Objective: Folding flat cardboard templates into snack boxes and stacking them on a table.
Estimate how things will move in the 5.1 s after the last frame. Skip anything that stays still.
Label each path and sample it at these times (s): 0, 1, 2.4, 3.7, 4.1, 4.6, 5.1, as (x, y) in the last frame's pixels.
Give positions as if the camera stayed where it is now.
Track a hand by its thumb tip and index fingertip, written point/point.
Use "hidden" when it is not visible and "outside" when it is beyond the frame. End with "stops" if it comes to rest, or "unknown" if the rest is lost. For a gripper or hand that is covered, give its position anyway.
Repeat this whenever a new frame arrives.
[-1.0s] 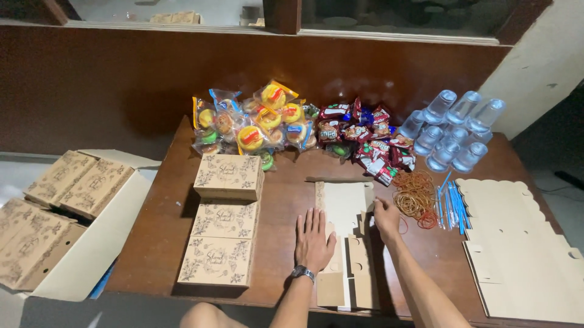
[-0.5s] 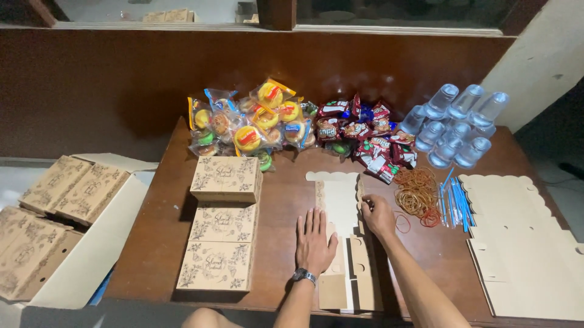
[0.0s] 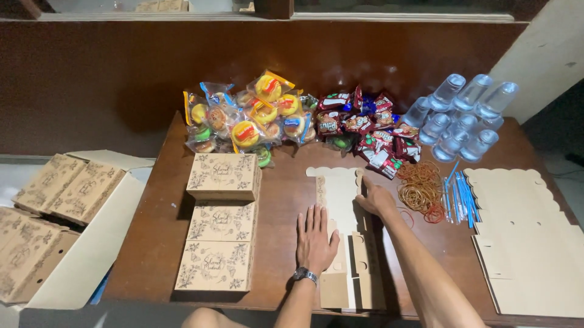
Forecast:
left hand: (337, 231)/(324, 207) (337, 233)/(323, 209) (333, 216)/(329, 213) (326, 193)/(321, 181) (325, 193)/(322, 182) (317, 180)/(318, 180) (314, 174)/(320, 167)
right hand: (358, 196)/(363, 176) (364, 200)/(364, 208) (366, 208)/(368, 199) (365, 205)/(368, 208) (364, 205)/(367, 203) (367, 194)/(366, 193) (368, 187)/(357, 166)

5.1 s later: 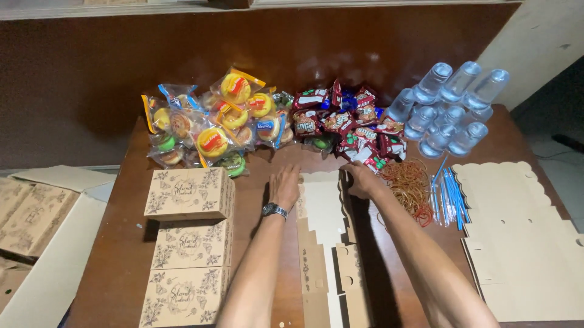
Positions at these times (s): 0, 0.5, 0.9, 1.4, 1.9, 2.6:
left hand: (293, 181)/(299, 173) (297, 189)/(297, 185) (298, 200)/(302, 193) (302, 200)/(302, 192) (310, 204)/(310, 188) (298, 201)/(294, 180)
right hand: (352, 191)/(340, 168) (345, 185)/(344, 179) (349, 200)/(341, 191) (330, 204)/(322, 187) (335, 201)/(330, 186) (360, 194)/(357, 185)

